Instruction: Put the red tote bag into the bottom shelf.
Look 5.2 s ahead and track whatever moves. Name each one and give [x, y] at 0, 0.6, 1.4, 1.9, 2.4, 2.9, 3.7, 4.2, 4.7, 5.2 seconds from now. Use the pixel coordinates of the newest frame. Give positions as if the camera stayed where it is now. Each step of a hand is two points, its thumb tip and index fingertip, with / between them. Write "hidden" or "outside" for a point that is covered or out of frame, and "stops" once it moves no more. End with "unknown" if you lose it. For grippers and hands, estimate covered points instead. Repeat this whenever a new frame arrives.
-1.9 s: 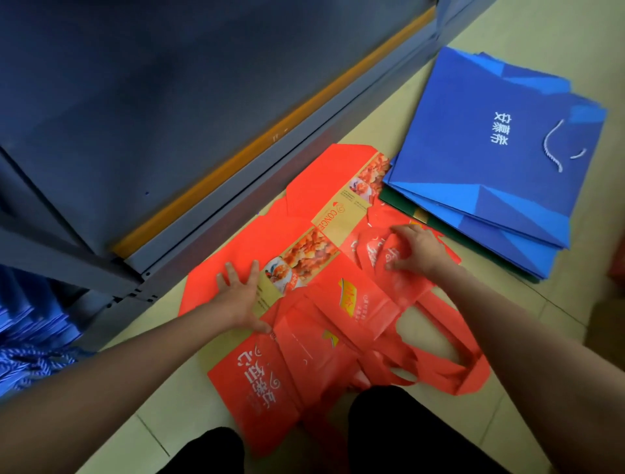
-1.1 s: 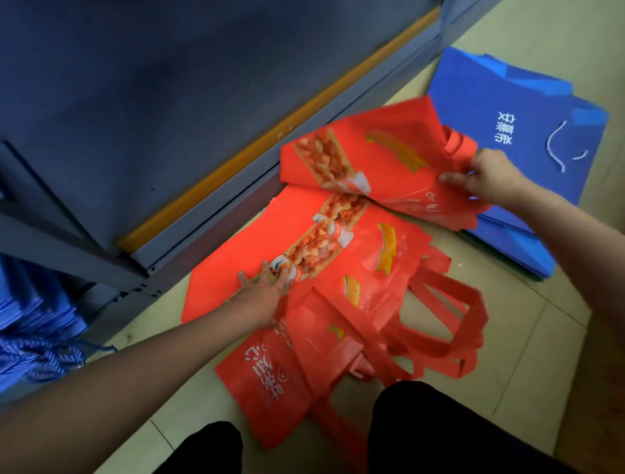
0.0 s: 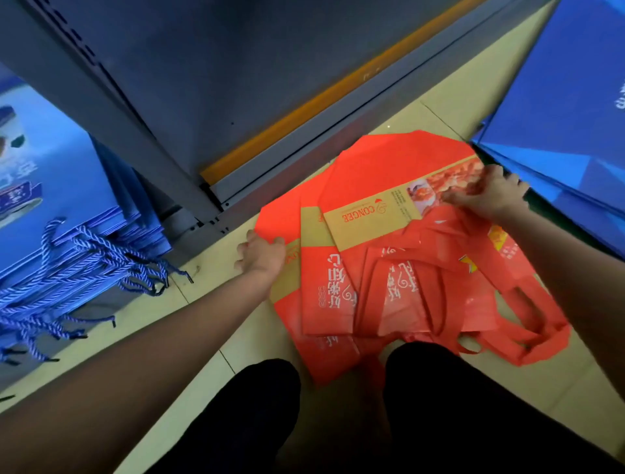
stack of red tote bags: [381, 244] [376, 263] [401, 237] [392, 243] [376, 249] [394, 226] [432, 189] [461, 144] [459, 123] [459, 133]
left hand: [273, 236]/[248, 229] [308, 237]/[283, 235] [302, 224]/[308, 236] [301, 234]/[311, 242] [294, 241]/[302, 253] [329, 233]/[336, 232] [339, 197]/[331, 197] [398, 119]/[337, 75] [394, 100]/[349, 48] [377, 12]/[389, 5]
right hand: [442, 196]/[489, 176] [430, 219]/[450, 202] [483, 179]/[484, 188] [451, 212]/[471, 197] [420, 208]/[428, 154] [431, 196]/[456, 159] [508, 173]/[506, 137] [575, 133]/outside [558, 122]/[598, 79] [538, 128]/[610, 31]

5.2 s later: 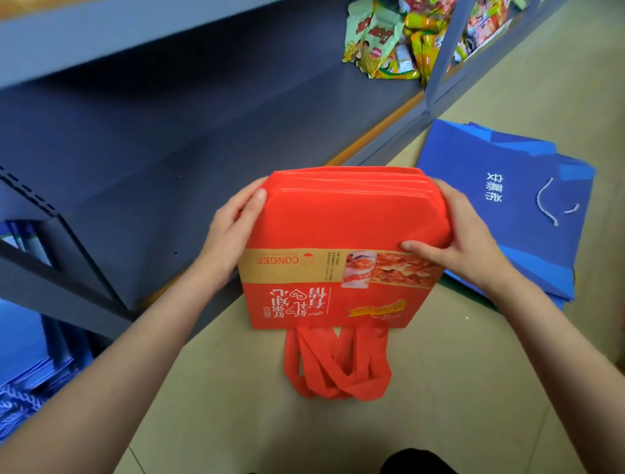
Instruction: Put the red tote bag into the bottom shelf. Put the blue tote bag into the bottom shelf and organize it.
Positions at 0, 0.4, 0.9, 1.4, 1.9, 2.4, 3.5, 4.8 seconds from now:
stack of red tote bags: [344, 254] [350, 254] [312, 245] [166, 173] [217, 179] [213, 152] [164, 178] hidden
left hand: [263, 187]/[274, 179] [301, 214]/[283, 164] [267, 230]/[236, 207] [112, 172]/[42, 168] [185, 212]/[163, 202] [241, 259]/[178, 223] [182, 274]/[179, 230] [436, 222]/[414, 189]
right hand: [398, 245]/[423, 180] [403, 241]/[426, 199] [402, 234]/[427, 194] [241, 125]/[264, 98] [301, 181]/[304, 163] [280, 177]/[268, 159] [285, 194]/[251, 174] [514, 218]/[554, 209]

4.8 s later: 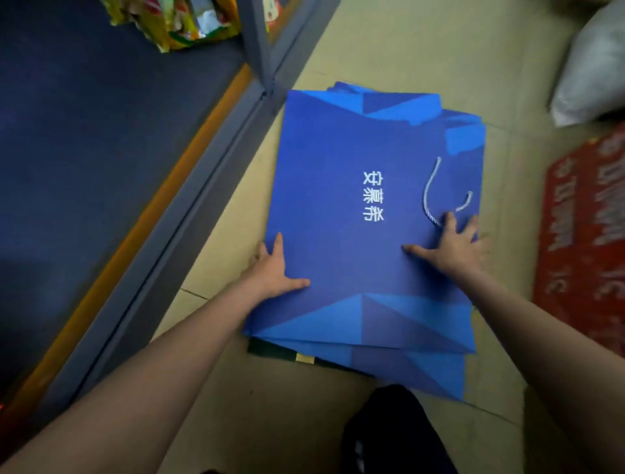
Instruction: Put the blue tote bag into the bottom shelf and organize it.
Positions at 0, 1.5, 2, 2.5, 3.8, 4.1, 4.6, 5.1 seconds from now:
stack of blue paper tote bags: [371, 227] [333, 297] [352, 324] [185, 346] outside outside outside outside
left hand: [309, 280]/[275, 230] [281, 262]/[248, 233] [300, 266]/[252, 231] [111, 183]/[53, 149] [203, 332]/[161, 240] [198, 332]/[161, 241] [122, 268]/[90, 184] [150, 263]/[105, 184]
right hand: [401, 246]/[446, 214] [390, 278]/[422, 259] [424, 309]/[466, 276] [348, 242]/[388, 178] [258, 266]/[173, 196] [240, 258]/[148, 208] [183, 179]/[120, 153] [192, 197]/[105, 154]

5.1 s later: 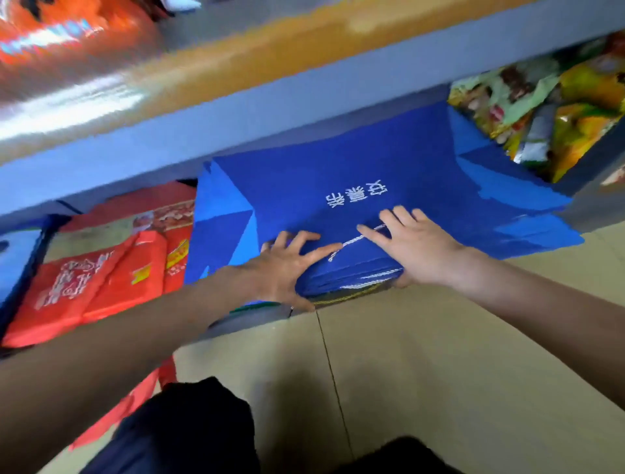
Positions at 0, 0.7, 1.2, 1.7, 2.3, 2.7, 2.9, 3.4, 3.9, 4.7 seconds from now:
stack of blue paper tote bags: [352, 200] [345, 204] [330, 207] [341, 205] [350, 200] [339, 205] [340, 206] [336, 205] stops
left hand: [318, 306]/[341, 238] [290, 298]/[290, 232] [236, 310]/[205, 233] [247, 318]/[227, 240] [346, 293]/[350, 219] [327, 291]/[320, 218] [328, 292]/[321, 217] [302, 301]/[293, 222] [299, 293]/[310, 223] [209, 320]/[172, 259]
right hand: [381, 283]/[357, 217] [375, 277]/[347, 210] [312, 284]/[267, 219] [342, 281]/[317, 219] [527, 257]/[525, 181] [525, 240]/[515, 180] [522, 251]/[496, 178] [510, 249]/[483, 173] [519, 241]/[469, 171] [328, 288]/[281, 225]

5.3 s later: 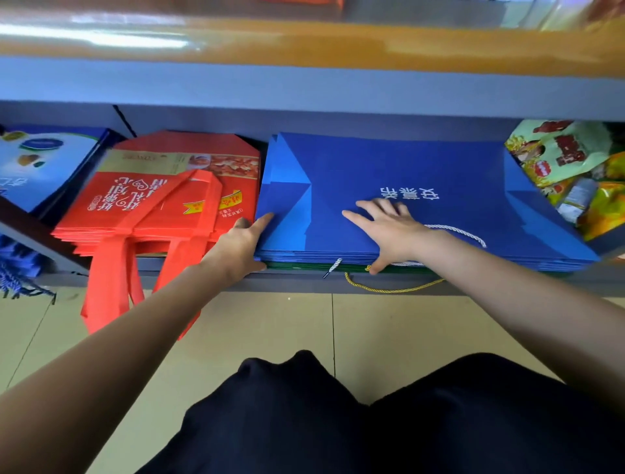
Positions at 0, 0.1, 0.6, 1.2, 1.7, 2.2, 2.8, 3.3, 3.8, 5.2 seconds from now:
stack of blue paper tote bags: [410, 200] [409, 201] [412, 201] [415, 205] [423, 207] [420, 207] [424, 206] stops
left hand: [266, 268]/[271, 208] [277, 273]/[274, 212] [362, 259]/[365, 225] [373, 253]/[369, 228] [376, 236]/[366, 225] [384, 174]/[371, 181] [371, 184]/[408, 196] [416, 215]/[418, 211] [374, 232]/[433, 230] [360, 226]/[391, 196]
right hand: [367, 273]/[344, 207] [370, 272]/[349, 208] [442, 260]/[433, 237] [451, 197]/[455, 196] [485, 153]/[494, 147] [410, 239]/[404, 213] [475, 221]/[464, 195] [483, 198]/[472, 187] [469, 235]/[462, 202] [468, 215]/[471, 162]

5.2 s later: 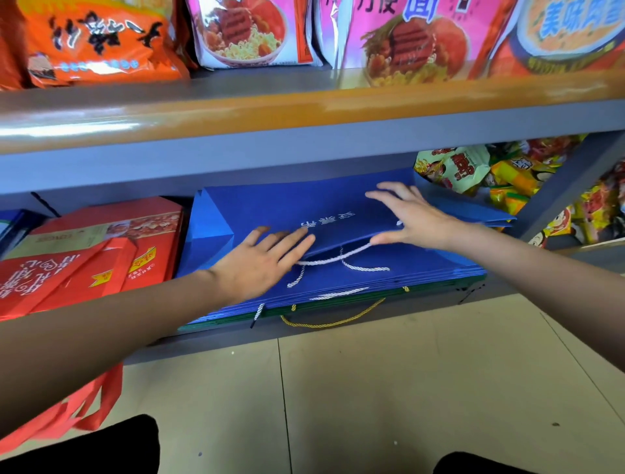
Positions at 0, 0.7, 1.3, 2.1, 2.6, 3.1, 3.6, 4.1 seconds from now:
left hand: [274, 267]/[298, 234] [288, 268]/[294, 247] [300, 293]/[312, 254] [300, 283]/[302, 270] [276, 285]/[304, 259] [296, 296]/[305, 245] [288, 266]/[280, 253] [286, 231]/[274, 221]
right hand: [369, 240]/[365, 192] [370, 253]/[354, 218] [371, 283]/[353, 237] [374, 284]/[354, 234] [373, 286]/[353, 240] [369, 259]/[355, 216] [375, 265]/[362, 223] [366, 228]/[358, 214]

